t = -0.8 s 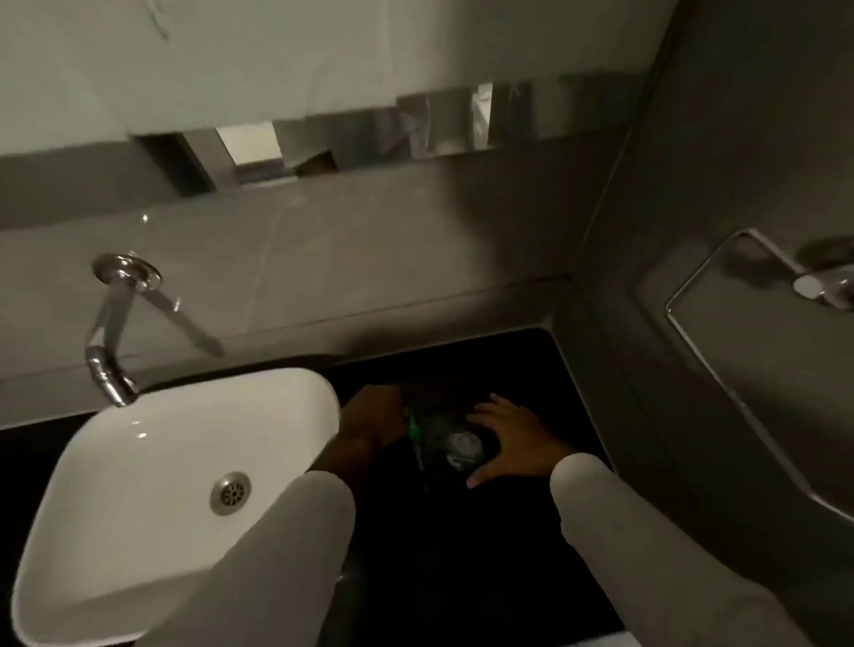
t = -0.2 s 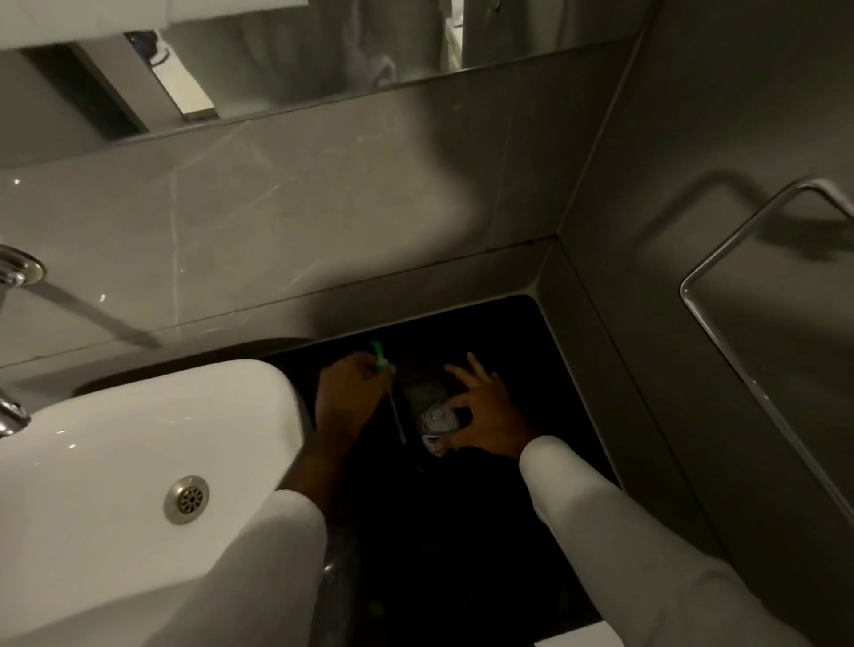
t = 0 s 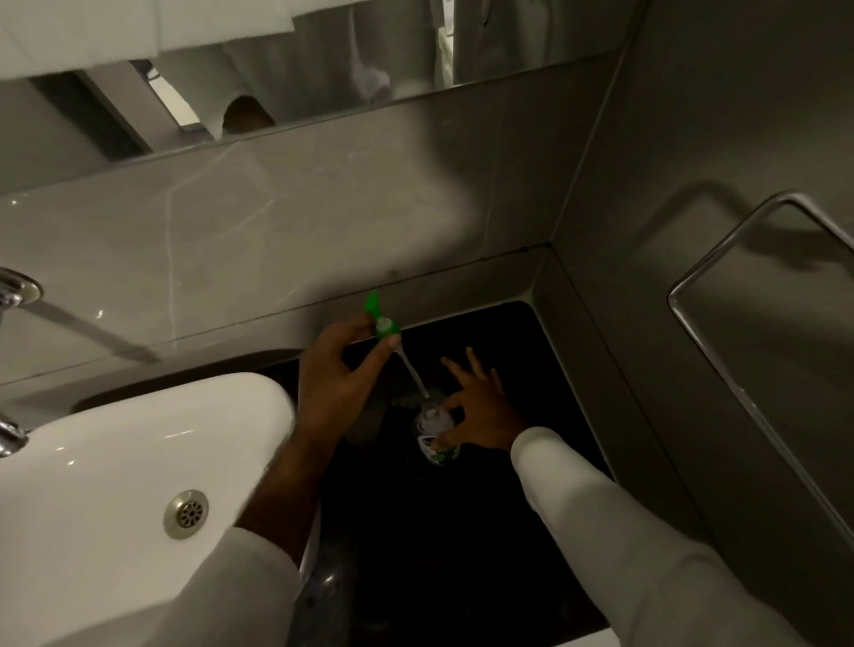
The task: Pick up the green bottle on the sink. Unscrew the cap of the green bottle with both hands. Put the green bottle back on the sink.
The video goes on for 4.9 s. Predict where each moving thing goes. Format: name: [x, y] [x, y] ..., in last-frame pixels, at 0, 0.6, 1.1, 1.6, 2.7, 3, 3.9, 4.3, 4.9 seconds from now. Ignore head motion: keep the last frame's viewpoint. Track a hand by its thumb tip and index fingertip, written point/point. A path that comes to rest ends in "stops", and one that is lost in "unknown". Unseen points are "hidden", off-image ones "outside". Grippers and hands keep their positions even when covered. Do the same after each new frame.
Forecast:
green pump cap with dip tube: [384, 326] [422, 384] [434, 396] [435, 398] [432, 405] stops
left hand: [393, 339]/[382, 317] [428, 406]/[429, 385] [431, 412]/[429, 389] [434, 416]/[437, 393] [443, 420]/[430, 408] [444, 413]/[433, 399] [441, 425]/[444, 406] [449, 424]/[435, 403] [437, 426]/[427, 388]
right hand: [435, 442]/[441, 425] [434, 441]/[439, 402] [433, 440]/[441, 391] [435, 441]/[444, 396] [434, 445]/[438, 410] [433, 443]/[440, 405] [435, 445]/[437, 413] stops

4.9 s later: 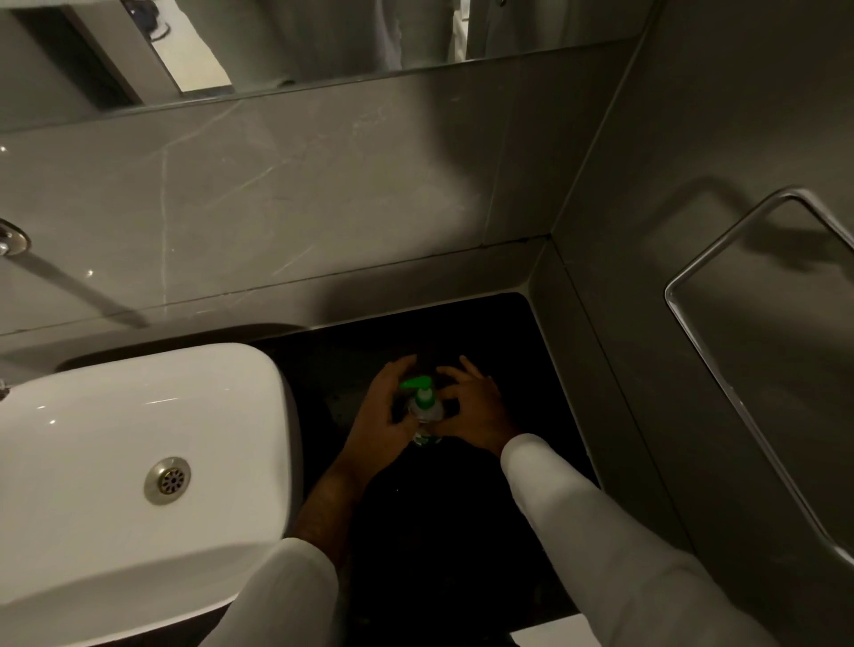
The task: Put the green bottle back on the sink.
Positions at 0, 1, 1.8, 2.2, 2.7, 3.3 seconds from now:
green pump cap with dip tube: [423, 391] [427, 393] [417, 397] [416, 400] [421, 413] [428, 427]
left hand: [426, 409]/[419, 371] [431, 405]/[417, 396] [432, 413]/[431, 396] [418, 417]/[425, 379] [429, 398]/[423, 399] [439, 410]/[426, 418]
right hand: [422, 424]/[425, 399] [420, 427]/[426, 399] [422, 426]/[421, 395] [421, 430]/[420, 395] [424, 433]/[423, 405] [417, 442]/[420, 407]

